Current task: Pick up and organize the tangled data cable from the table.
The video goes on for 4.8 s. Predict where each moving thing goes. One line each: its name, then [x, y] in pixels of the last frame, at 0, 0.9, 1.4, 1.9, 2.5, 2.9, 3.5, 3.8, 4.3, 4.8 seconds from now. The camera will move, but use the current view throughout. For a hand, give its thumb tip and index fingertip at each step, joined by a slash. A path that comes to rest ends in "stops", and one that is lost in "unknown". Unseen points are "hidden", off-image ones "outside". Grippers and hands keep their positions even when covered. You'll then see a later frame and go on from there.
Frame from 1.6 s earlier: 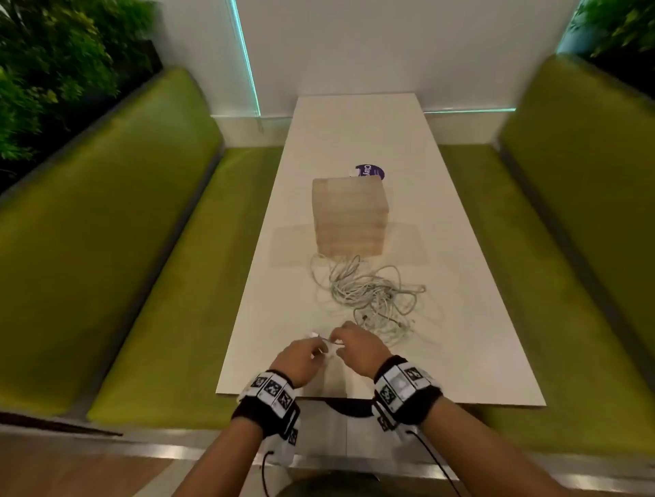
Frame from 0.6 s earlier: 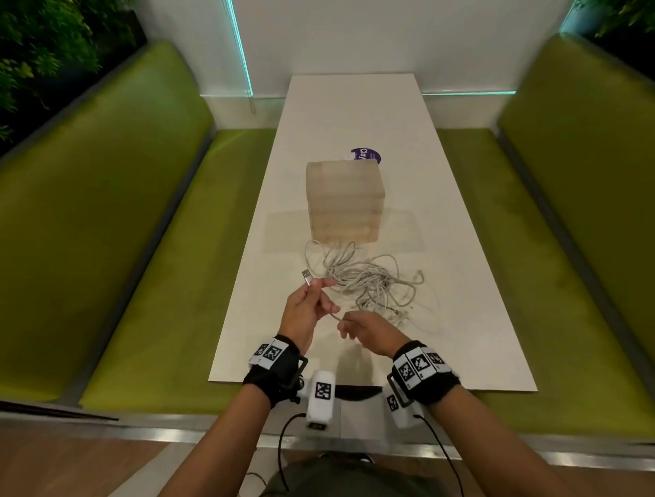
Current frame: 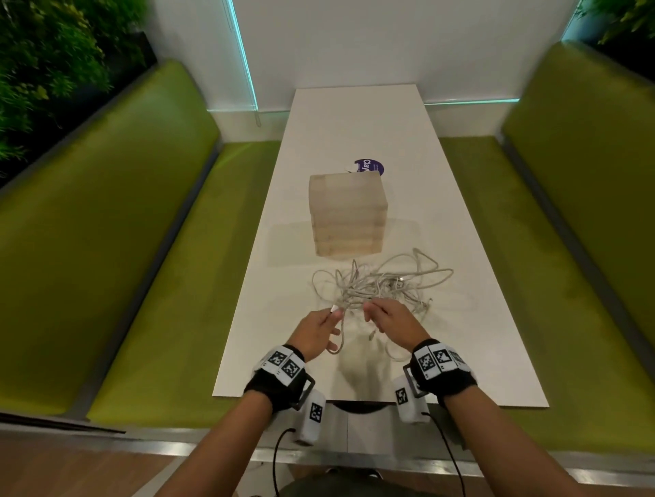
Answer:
tangled white data cables: [384, 287] [399, 284] [396, 288] [392, 288] [400, 287] [402, 288] [398, 289] [395, 283] [390, 279] [387, 275]
grey USB cable: [346, 313] [332, 301] [347, 302] [331, 294] [345, 292] [353, 308] [347, 292] [351, 298] [362, 295] [321, 281]
left hand: [341, 310]/[345, 314] [295, 264]/[310, 280] [343, 296]/[344, 308] [324, 274]/[331, 292] [334, 266]/[335, 291] [354, 296]/[352, 300] [340, 269]/[338, 291] [351, 282]/[351, 283] [362, 285]/[355, 302] [310, 259]/[312, 276]
right hand: [365, 304]/[369, 322] [368, 300]/[364, 311] [353, 293]/[349, 304] [355, 288]/[350, 294] [362, 288]/[352, 287] [359, 284]/[347, 285] [374, 293]/[369, 297] [368, 302]/[353, 307] [359, 291]/[356, 302] [381, 285]/[375, 294]

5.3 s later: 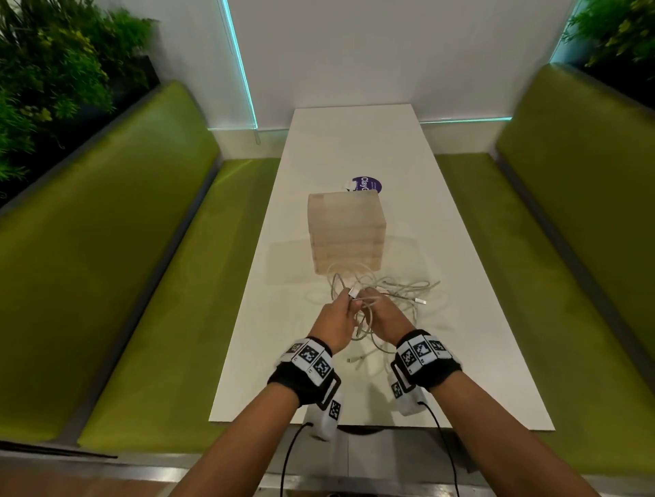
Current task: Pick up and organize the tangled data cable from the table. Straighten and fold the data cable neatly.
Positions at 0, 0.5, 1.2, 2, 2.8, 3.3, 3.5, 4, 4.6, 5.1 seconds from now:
grey USB cable: [358, 318] [345, 311] [330, 344] [349, 426] [327, 386] [345, 380] [360, 377] [359, 369] [350, 365] [359, 360]
left hand: [357, 299]/[355, 303] [335, 294]/[336, 305] [316, 329]/[315, 344] [341, 387]/[344, 394] [300, 308]/[324, 324] [316, 310]/[331, 302] [346, 302]/[356, 292] [349, 290]/[369, 299] [319, 273]/[333, 295] [338, 299]/[329, 303]
right hand: [360, 310]/[353, 312] [382, 310]/[374, 312] [388, 335]/[373, 316] [355, 405]/[339, 398] [374, 360]/[362, 351] [366, 328]/[365, 330] [355, 318]/[354, 320] [348, 317]/[348, 330] [347, 339]/[345, 349] [351, 310]/[352, 327]

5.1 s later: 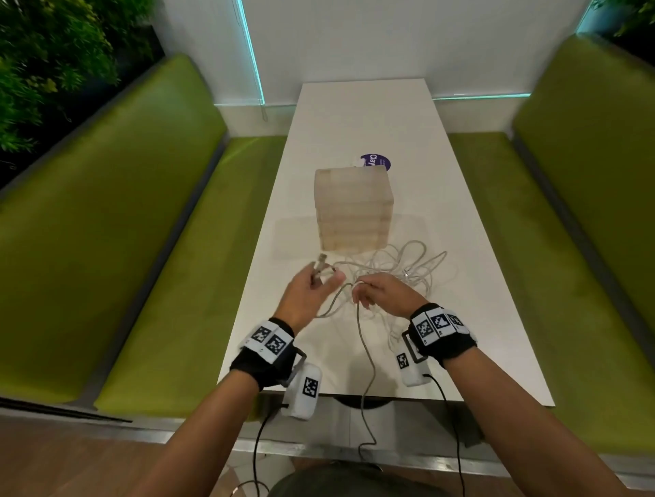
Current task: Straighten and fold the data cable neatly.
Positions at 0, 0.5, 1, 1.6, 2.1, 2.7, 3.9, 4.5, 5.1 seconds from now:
tangled white data cables: [397, 275] [400, 278] [399, 282] [407, 283] [405, 278] [403, 282] [396, 278] [389, 286] [374, 290]
grey USB cable: [362, 333] [363, 342] [379, 328] [367, 342] [374, 329] [373, 343] [374, 321] [368, 337] [347, 338]
left hand: [343, 272]/[335, 276] [337, 280]/[345, 284] [323, 255]/[324, 274] [351, 273]/[352, 282] [330, 262]/[330, 273] [365, 276]/[358, 293] [319, 254]/[315, 268] [358, 275]/[346, 290] [326, 274]/[324, 285]
right hand: [356, 285]/[357, 302] [357, 295]/[355, 300] [378, 288]/[368, 295] [366, 282]/[371, 288] [374, 285]/[369, 296] [360, 283]/[355, 284] [369, 278]/[370, 284] [351, 276]/[353, 284] [360, 284]/[364, 281]

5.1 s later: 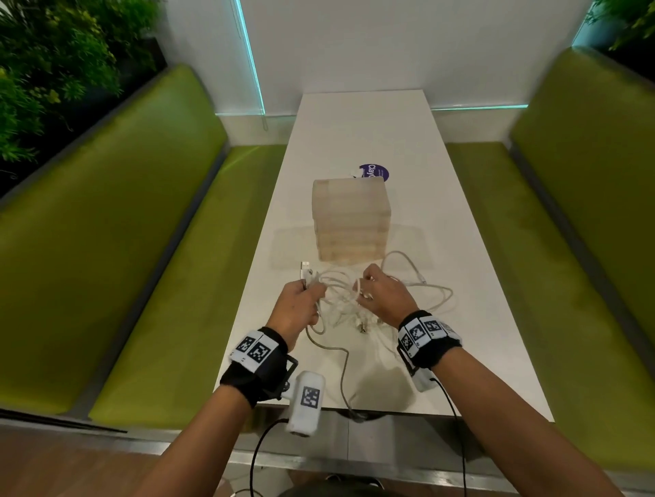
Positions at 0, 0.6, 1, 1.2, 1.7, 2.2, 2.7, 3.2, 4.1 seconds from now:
tangled white data cables: [370, 302] [368, 317] [366, 318] [371, 324] [380, 322] [380, 322] [381, 322] [376, 311] [371, 316]
grey USB cable: [343, 351] [309, 377] [311, 394] [316, 380] [330, 366] [330, 365] [336, 362] [346, 345] [346, 337]
left hand: [322, 286]/[319, 297] [328, 322]/[313, 328] [354, 350]/[341, 358] [341, 306]/[333, 320] [326, 286]/[330, 303] [330, 291]/[330, 301] [330, 288]/[338, 300] [348, 279]/[360, 285] [355, 260]/[363, 262]
right hand: [356, 296]/[361, 292] [375, 296]/[366, 290] [348, 358]/[347, 358] [352, 371]/[352, 376] [337, 445]/[335, 413] [366, 425]/[343, 392] [433, 343]/[444, 353] [407, 293]/[412, 290] [360, 300]/[364, 310]

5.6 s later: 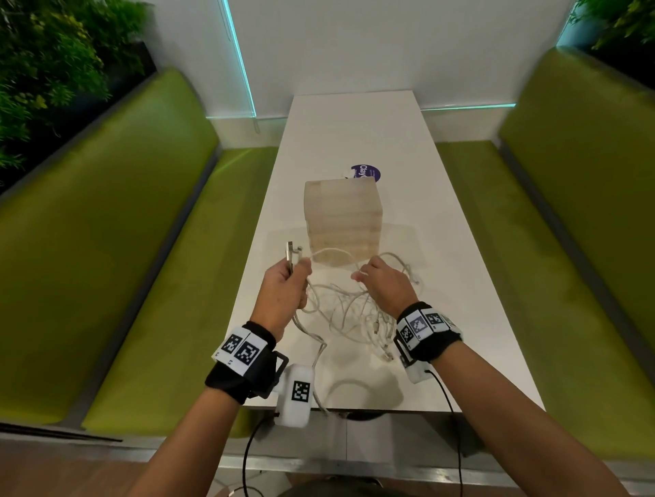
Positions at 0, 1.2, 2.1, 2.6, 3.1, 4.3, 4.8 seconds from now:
grey USB cable: [315, 338] [313, 329] [321, 347] [292, 321] [320, 344] [298, 338] [297, 363]
left hand: [306, 259]/[304, 278] [301, 240]/[297, 255] [341, 281]/[338, 292] [269, 230]/[266, 235] [340, 269]/[329, 282] [297, 258]/[284, 269] [335, 307]/[330, 321]
right hand: [361, 280]/[356, 278] [364, 284]/[373, 290] [337, 267]/[352, 279] [361, 285]/[373, 290] [349, 285]/[351, 290] [369, 285]/[365, 260] [334, 305]/[318, 289]

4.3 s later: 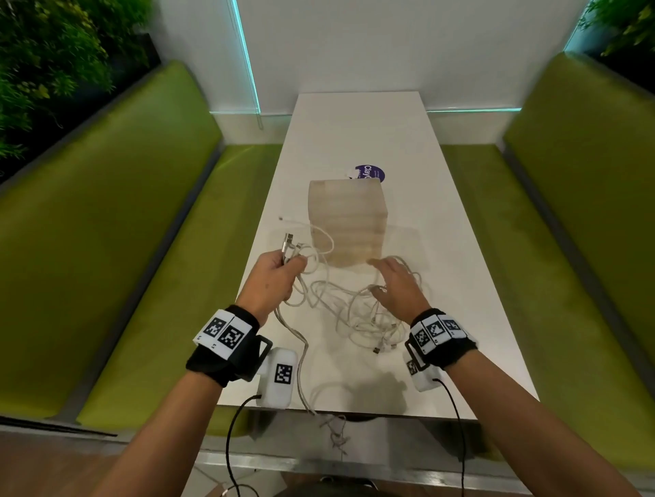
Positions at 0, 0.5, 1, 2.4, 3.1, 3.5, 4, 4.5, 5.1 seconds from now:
tangled white data cables: [358, 307] [359, 319] [364, 317] [369, 313] [368, 319] [370, 321] [372, 308] stops
grey USB cable: [301, 340] [300, 367] [302, 357] [312, 351] [340, 344] [339, 337] [313, 307] [284, 297] [284, 309]
left hand: [302, 259]/[288, 270] [339, 310]/[334, 325] [324, 288]/[323, 272] [317, 273]/[321, 284] [362, 278]/[369, 276] [351, 268]/[358, 265] [295, 218]/[305, 222] [260, 204]/[268, 208] [261, 221]/[271, 224]
right hand: [372, 288]/[369, 263] [338, 308]/[322, 292] [328, 378]/[332, 381] [398, 335]/[387, 331] [364, 283]/[367, 283] [350, 303]/[357, 291] [380, 300]/[385, 307] [396, 298]/[395, 304] [399, 291]/[398, 294]

